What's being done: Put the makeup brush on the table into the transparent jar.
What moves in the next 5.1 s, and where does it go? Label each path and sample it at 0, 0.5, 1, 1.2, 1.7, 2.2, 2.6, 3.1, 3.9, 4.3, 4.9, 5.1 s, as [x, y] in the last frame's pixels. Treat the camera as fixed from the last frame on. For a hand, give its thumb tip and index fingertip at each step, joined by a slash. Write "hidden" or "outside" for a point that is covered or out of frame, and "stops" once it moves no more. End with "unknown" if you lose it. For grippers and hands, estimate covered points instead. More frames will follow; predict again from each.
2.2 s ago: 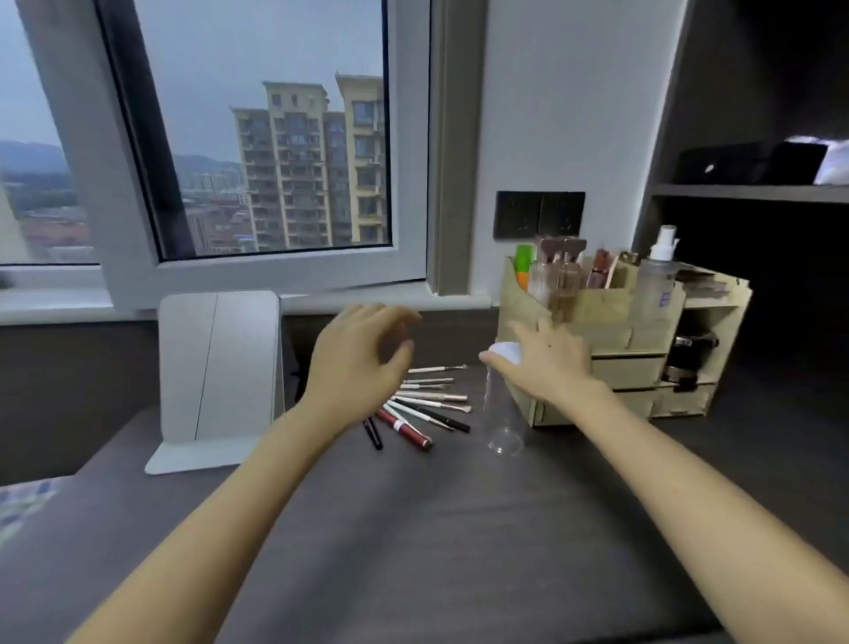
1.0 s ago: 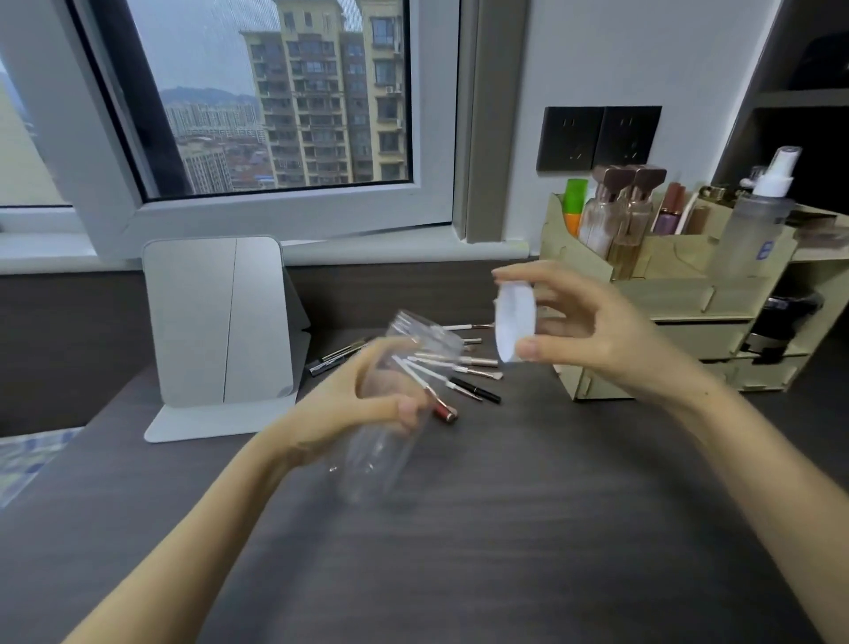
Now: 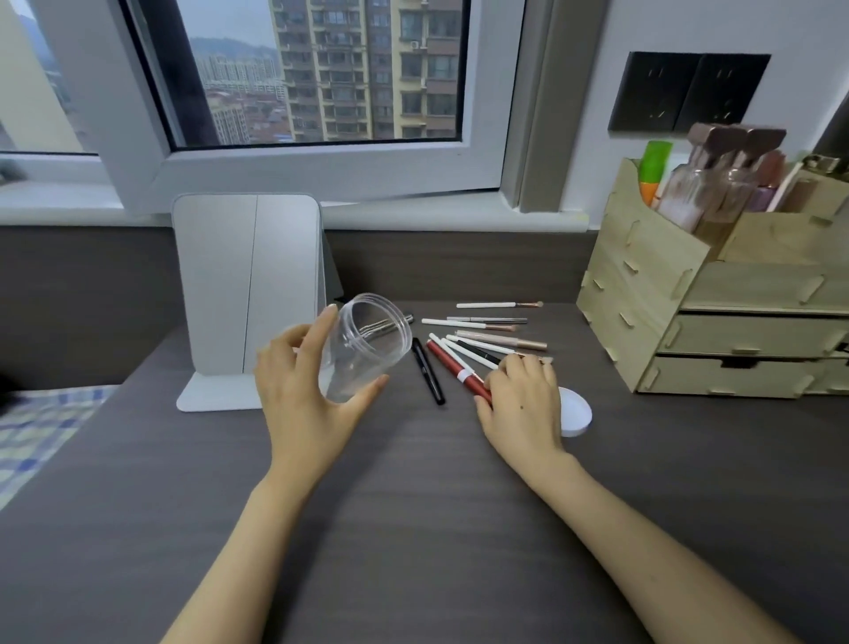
transparent plastic jar: [358, 349] [374, 357] [395, 377] [393, 380] [339, 342] [360, 350] [367, 353] [362, 351] [366, 355] [360, 358] [300, 330] [292, 326]
red makeup tube with white band: [460, 372] [512, 320] [409, 400] [391, 405] [340, 362] [352, 371] [350, 377] [362, 363] [364, 369] [362, 372] [307, 337] [297, 330]
short black makeup pen: [428, 370] [428, 370] [420, 365] [417, 363] [411, 360] [412, 343] [364, 383] [351, 384] [352, 387] [354, 392] [302, 366] [294, 362]
long black makeup pencil: [478, 352] [478, 352] [478, 352] [478, 352] [478, 352] [478, 352] [478, 352] [489, 360] [436, 348] [372, 353] [291, 326] [277, 319]
silver makeup pen: [383, 331] [383, 331] [383, 331] [383, 331] [383, 331] [383, 331] [383, 331] [383, 331] [383, 331] [383, 331] [383, 331] [357, 334]
left hand: [382, 373]/[333, 306] [386, 379]/[350, 315] [394, 393]/[377, 340] [391, 394]/[380, 345] [361, 369]/[309, 315] [368, 370]/[334, 318] [377, 375]/[345, 323] [366, 384]/[333, 320] [372, 381]/[340, 324] [372, 388]/[343, 326] [325, 355]/[262, 312] [321, 350]/[252, 308]
right hand: [483, 415]/[499, 407] [576, 312]/[563, 310] [441, 383]/[457, 390] [431, 394]/[426, 400] [425, 371]/[439, 367] [459, 342]/[446, 330] [412, 383]/[371, 367] [529, 368]/[534, 370] [485, 348]/[487, 355] [393, 338]/[408, 341] [409, 331]/[396, 311] [412, 352]/[406, 342]

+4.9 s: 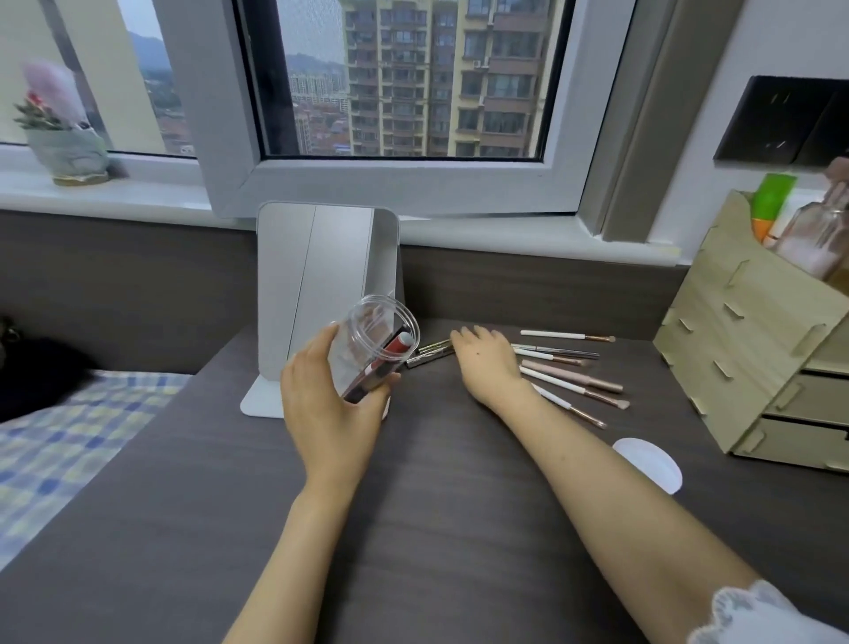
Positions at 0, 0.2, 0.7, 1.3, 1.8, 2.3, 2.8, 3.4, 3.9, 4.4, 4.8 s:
transparent plastic jar: [371, 348] [364, 343] [380, 350] [428, 381] [377, 351] [366, 345] [397, 360] [417, 375] [413, 369] [421, 372] [448, 396]
red makeup tube with white band: [385, 359] [378, 352] [393, 360] [442, 395] [392, 358] [384, 347] [412, 369] [421, 373] [430, 376] [441, 383] [468, 413]
short black makeup pen: [367, 384] [360, 378] [374, 384] [416, 413] [371, 387] [380, 391] [390, 396] hidden hidden hidden hidden
silver makeup pen: [430, 357] [425, 356] [486, 323] [450, 407] [368, 378] [345, 370] [376, 394] [410, 422] [411, 412] [419, 417] [456, 446]
gold makeup pen: [432, 347] [432, 347] [432, 347] [440, 345] [446, 343] [434, 349] [465, 303] [418, 389] [402, 382] [406, 388] [427, 409]
white small-tipped makeup brush: [557, 402] [557, 402] [557, 402] [557, 402] [557, 402] [557, 402] [557, 402] [547, 395] [542, 391] [540, 335] [455, 399]
white makeup brush with fluffy pink tip: [564, 404] [564, 404] [564, 404] [564, 404] [564, 404] [564, 404] [564, 404] [564, 404] [564, 404] [564, 404] [545, 402]
left hand: [393, 375]/[336, 326] [390, 371]/[329, 322] [399, 377]/[348, 326] [434, 411]/[407, 345] [400, 382]/[343, 332] [393, 372]/[333, 327] [415, 392]/[369, 331] [430, 409]/[399, 340] [425, 402]/[387, 338] [431, 407]/[400, 342] [458, 416]/[433, 354]
right hand: [471, 355]/[459, 332] [471, 376]/[466, 366] [528, 337]/[523, 327] [474, 370]/[446, 362] [477, 343]/[462, 323] [458, 346]/[448, 337] [505, 299]/[482, 288] [439, 368]/[447, 354] [578, 411]/[589, 409] [616, 352]/[603, 358] [480, 391]/[501, 393]

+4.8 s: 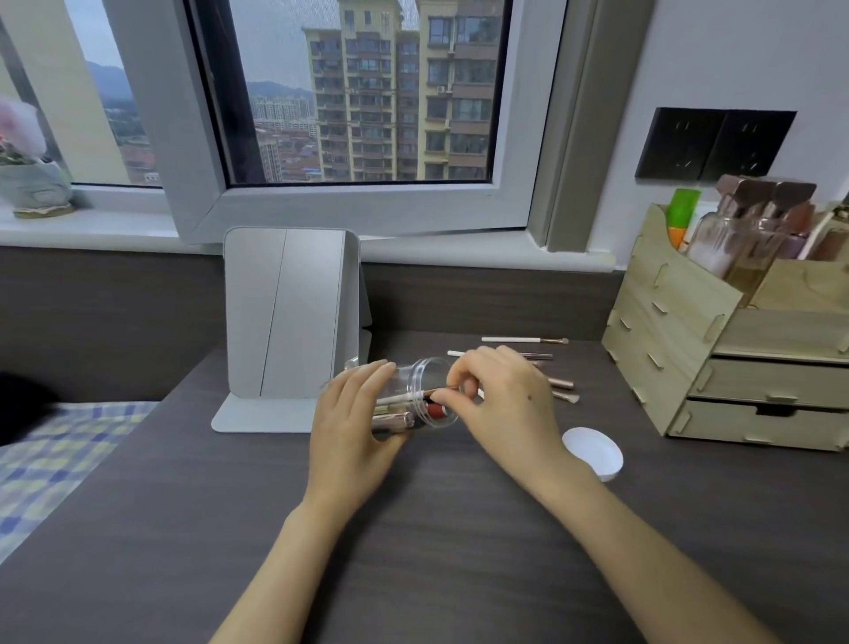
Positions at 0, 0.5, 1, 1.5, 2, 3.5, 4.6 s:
transparent plastic jar: [409, 397] [389, 378] [388, 380] [399, 390] [389, 374] [401, 386] [411, 392]
red makeup tube with white band: [427, 412] [406, 387] [405, 389] [424, 400] [409, 381] [420, 398] [431, 406]
silver makeup pen: [393, 421] [375, 403] [374, 405] hidden hidden hidden hidden
white makeup brush with fluffy pink tip: [514, 405] [490, 400] [516, 353] [411, 386] [387, 383] [399, 397] [407, 405]
white makeup brush with beige angled tip: [564, 396] [564, 396] [564, 396] [564, 396] [509, 381] [416, 385] hidden
pale pink makeup pencil: [560, 382] [560, 382] [560, 382] [560, 382] [560, 382] [518, 373] [450, 372]
left hand: [419, 415]/[393, 359] [392, 414]/[364, 352] [392, 413]/[365, 351] [412, 423]/[383, 357] [401, 407]/[364, 349] [404, 418]/[378, 356] [417, 420]/[393, 361]
right hand: [435, 390]/[454, 390] [512, 430]/[529, 427] [583, 326]/[581, 335] [440, 378]/[438, 373] [544, 353]/[538, 359] [558, 349]/[554, 366] [488, 355]/[482, 349]

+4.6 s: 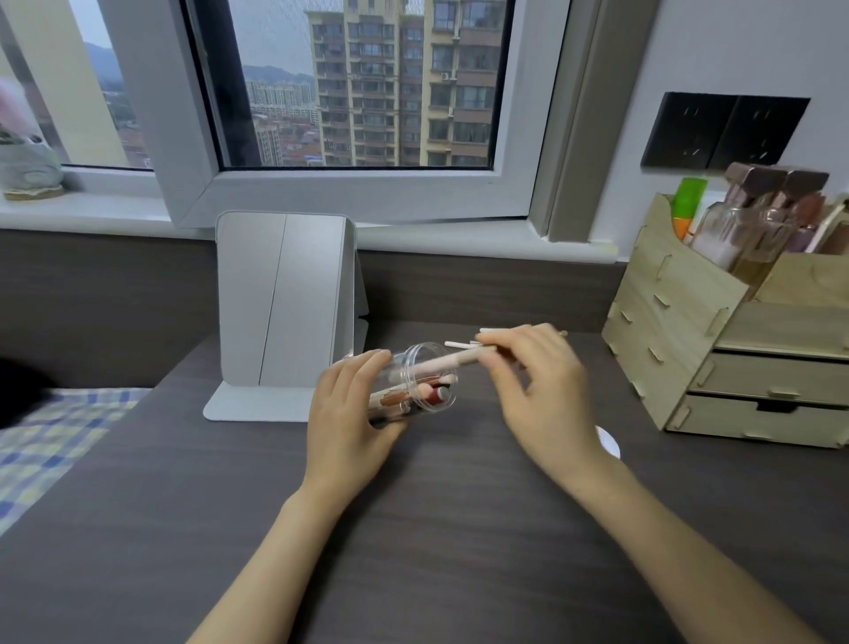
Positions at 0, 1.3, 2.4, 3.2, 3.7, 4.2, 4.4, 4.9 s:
red makeup tube with white band: [426, 397] [420, 385] [428, 391] [423, 386] [425, 391] [421, 381] [419, 379] [431, 384]
white makeup brush with fluffy pink tip: [402, 396] [399, 385] [404, 391] [401, 387] [397, 385] [393, 383] [392, 380] [405, 384]
pale pink makeup pencil: [442, 363] [392, 367] hidden hidden hidden hidden hidden hidden
white makeup brush with reddish tip: [462, 345] [462, 345] [482, 349] [527, 324] [413, 373] hidden hidden hidden
left hand: [411, 411]/[388, 351] [403, 405]/[377, 344] [403, 411]/[385, 350] [409, 406]/[379, 346] [411, 413]/[382, 347] [414, 405]/[374, 344] [413, 402]/[372, 343] [416, 402]/[379, 342]
right hand: [484, 346]/[478, 340] [553, 330]/[548, 327] [523, 352]/[512, 339] [591, 298]/[584, 306] [434, 350]/[452, 336] [498, 312]/[482, 317] [544, 335]/[542, 324] [548, 338]/[553, 340]

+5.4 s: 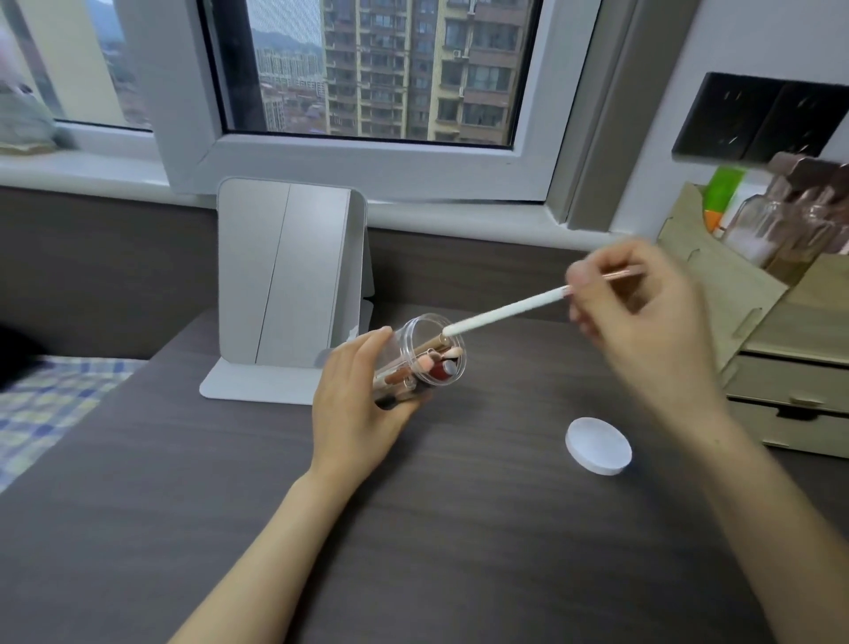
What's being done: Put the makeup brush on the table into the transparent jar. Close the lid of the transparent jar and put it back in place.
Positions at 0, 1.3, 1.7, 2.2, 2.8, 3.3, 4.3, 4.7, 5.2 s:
transparent plastic jar: [415, 359] [420, 365] [423, 362] [446, 410] [445, 419] [441, 417] [443, 427] [465, 411] [814, 250]
white round jar lid: [598, 446] [572, 369] [510, 302] [471, 331] [461, 343] [463, 350] [462, 364] [499, 368] outside
red makeup tube with white band: [436, 370] [441, 375] [440, 373] [465, 408] [459, 420] [463, 408] [475, 420] [498, 428] hidden
left hand: [426, 392]/[387, 329] [430, 404]/[395, 333] [458, 410]/[416, 335] [481, 435]/[442, 353] [479, 431]/[439, 356] [481, 436]/[440, 353] [487, 452]/[454, 384] [510, 451]/[482, 365] [778, 340]/[730, 198]
right hand: [564, 260]/[576, 279] [560, 362]/[561, 331] [512, 306]/[533, 326] [467, 355]/[469, 313] [439, 363]/[459, 327] [457, 354]/[427, 294] [403, 358]/[474, 355] [463, 355]/[486, 348] outside

